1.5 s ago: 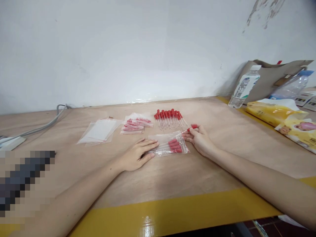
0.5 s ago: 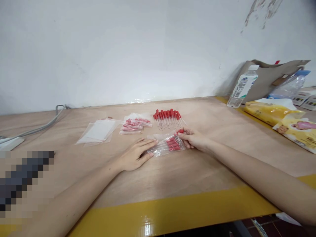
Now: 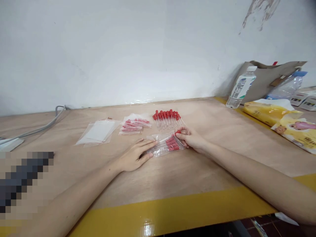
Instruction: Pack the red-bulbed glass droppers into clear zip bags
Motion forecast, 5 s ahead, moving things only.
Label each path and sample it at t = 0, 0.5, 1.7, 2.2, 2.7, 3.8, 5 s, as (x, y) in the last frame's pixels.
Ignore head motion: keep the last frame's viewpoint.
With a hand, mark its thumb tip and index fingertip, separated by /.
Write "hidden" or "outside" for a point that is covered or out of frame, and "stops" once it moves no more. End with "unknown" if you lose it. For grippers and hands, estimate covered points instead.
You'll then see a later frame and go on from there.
clear zip bag of droppers: (166, 144) (166, 144) (167, 107) (139, 122) (145, 122) stops
red-bulbed glass dropper: (169, 138) (164, 141) (165, 103) hidden hidden hidden hidden
clear zip bag: hidden hidden hidden hidden (99, 130) (165, 146) (162, 146)
red-bulbed glass dropper: hidden hidden hidden hidden (181, 121) (185, 114) (188, 130)
left hand: (152, 154)/(159, 142) (152, 154)/(159, 143) (147, 146)/(147, 138) (129, 133)/(127, 134) (105, 134)/(101, 137) (152, 157)/(156, 146) (152, 158)/(157, 148)
right hand: (174, 134)/(178, 133) (175, 136)/(175, 135) (175, 107)/(180, 110) (142, 125)/(146, 125) (182, 118)/(184, 117) (182, 117)/(182, 116) (189, 124)/(187, 128)

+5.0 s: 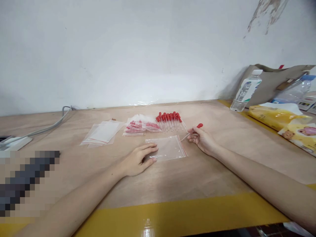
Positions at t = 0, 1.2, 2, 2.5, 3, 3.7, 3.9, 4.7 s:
red-bulbed glass dropper: (192, 132) (175, 150) (170, 151) (168, 155) stops
red-bulbed glass dropper: (182, 122) (182, 122) (182, 122) (182, 122) (182, 122) (190, 128) (192, 132) (176, 149)
right hand: (193, 126)/(191, 130) (184, 150)/(180, 148) (179, 144)/(177, 149) (179, 145)/(183, 145) (185, 123)/(188, 122) (187, 126)/(194, 115) (188, 131)/(196, 120) (183, 148)/(184, 145)

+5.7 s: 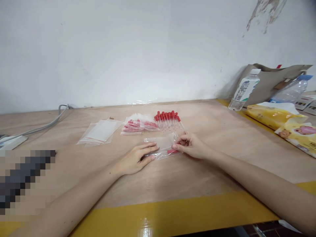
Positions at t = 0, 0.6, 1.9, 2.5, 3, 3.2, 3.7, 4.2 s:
red-bulbed glass dropper: (180, 122) (180, 122) (192, 122) (192, 130) (178, 137) (173, 143) (168, 147) (164, 149)
red-bulbed glass dropper: hidden hidden hidden (210, 133) (213, 138) (214, 139) (218, 144) (218, 144)
right hand: (174, 146)/(178, 149) (184, 128)/(186, 128) (190, 118)/(192, 122) (191, 128)/(197, 118) (183, 134)/(183, 129) (181, 141)/(178, 138) (178, 143)/(179, 143) (176, 146)/(176, 145)

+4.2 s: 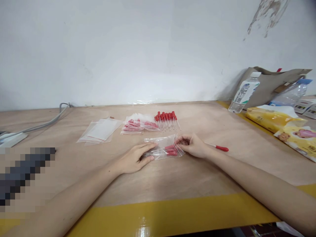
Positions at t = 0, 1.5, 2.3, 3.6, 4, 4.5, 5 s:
red-bulbed glass dropper: (217, 147) (178, 142) (171, 143) (163, 146) stops
red-bulbed glass dropper: hidden (177, 121) (177, 121) (177, 121) (177, 121) (182, 120) (187, 114)
right hand: (175, 146)/(175, 145) (181, 145)/(177, 142) (178, 141)/(180, 136) (175, 147)/(178, 145) (180, 125)/(182, 124) (184, 122)/(183, 121) (190, 120)/(187, 116)

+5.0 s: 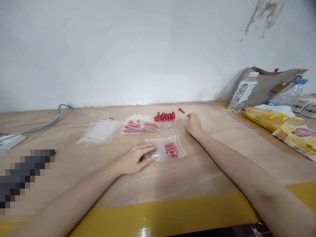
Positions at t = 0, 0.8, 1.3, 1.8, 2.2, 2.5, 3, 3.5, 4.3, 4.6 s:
clear zip bag: (165, 148) (167, 149) (167, 150) (166, 149) (166, 149) (165, 150) (166, 150) (166, 149) (169, 142) (197, 109)
red-bulbed glass dropper: (166, 156) (166, 156) (166, 156) (166, 156) (166, 156) (166, 156) (166, 156) (166, 156) (171, 152) hidden
red-bulbed glass dropper: (165, 153) (165, 153) (165, 153) (165, 153) (165, 153) hidden hidden hidden (170, 148) hidden
red-bulbed glass dropper: (164, 150) (164, 150) (164, 150) (164, 150) (164, 150) hidden hidden hidden (169, 145) hidden
red-bulbed glass dropper: (163, 147) (163, 147) (163, 147) (163, 147) (163, 147) hidden hidden hidden (167, 141) hidden
red-bulbed glass dropper: (186, 115) (191, 132) (189, 135) (176, 140) (173, 143) (169, 146) (169, 147) (165, 147) (166, 138) hidden
left hand: (153, 159)/(159, 147) (154, 160)/(161, 148) (154, 160)/(161, 148) (153, 160)/(160, 147) (154, 160)/(160, 147) (154, 160)/(161, 147) (154, 160)/(160, 147) (154, 160)/(160, 146) (152, 155)/(157, 141) (135, 136)/(135, 126)
right hand: (189, 120)/(186, 116) (188, 132)/(194, 119) (187, 133)/(191, 123) (183, 137)/(180, 134) (181, 142)/(183, 139) (177, 145)/(174, 144) (178, 147)/(173, 147) (174, 142)/(176, 144) (178, 138)/(181, 138) (205, 105)/(203, 107)

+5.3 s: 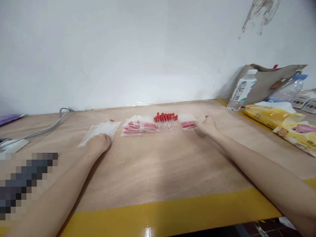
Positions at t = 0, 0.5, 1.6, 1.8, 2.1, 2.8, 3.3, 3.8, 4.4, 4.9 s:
clear zip bag: (104, 132) (143, 129) (161, 163) (160, 163) (160, 162) (161, 154) (163, 157) (166, 154) (167, 148) (168, 148)
red-bulbed glass dropper: (176, 122) (177, 122) (188, 131) (183, 132) (181, 133) (175, 143) (173, 155) (166, 160) (169, 156) (169, 155)
left hand: (109, 136)/(107, 140) (135, 138)/(138, 133) (153, 164)/(168, 169) (157, 162)/(165, 156) (159, 172)/(167, 160) (159, 167)/(163, 153) (158, 170)/(166, 153) (157, 169)/(164, 155) (156, 159)/(160, 153) (154, 159)/(159, 154)
right hand: (192, 122)/(198, 117) (178, 121)/(178, 117) (185, 131)/(191, 115) (181, 131)/(188, 121) (183, 129)/(187, 123) (179, 139)/(180, 136) (181, 154)/(181, 151) (176, 157)/(175, 159) (178, 145)/(181, 140) (182, 122)/(180, 124)

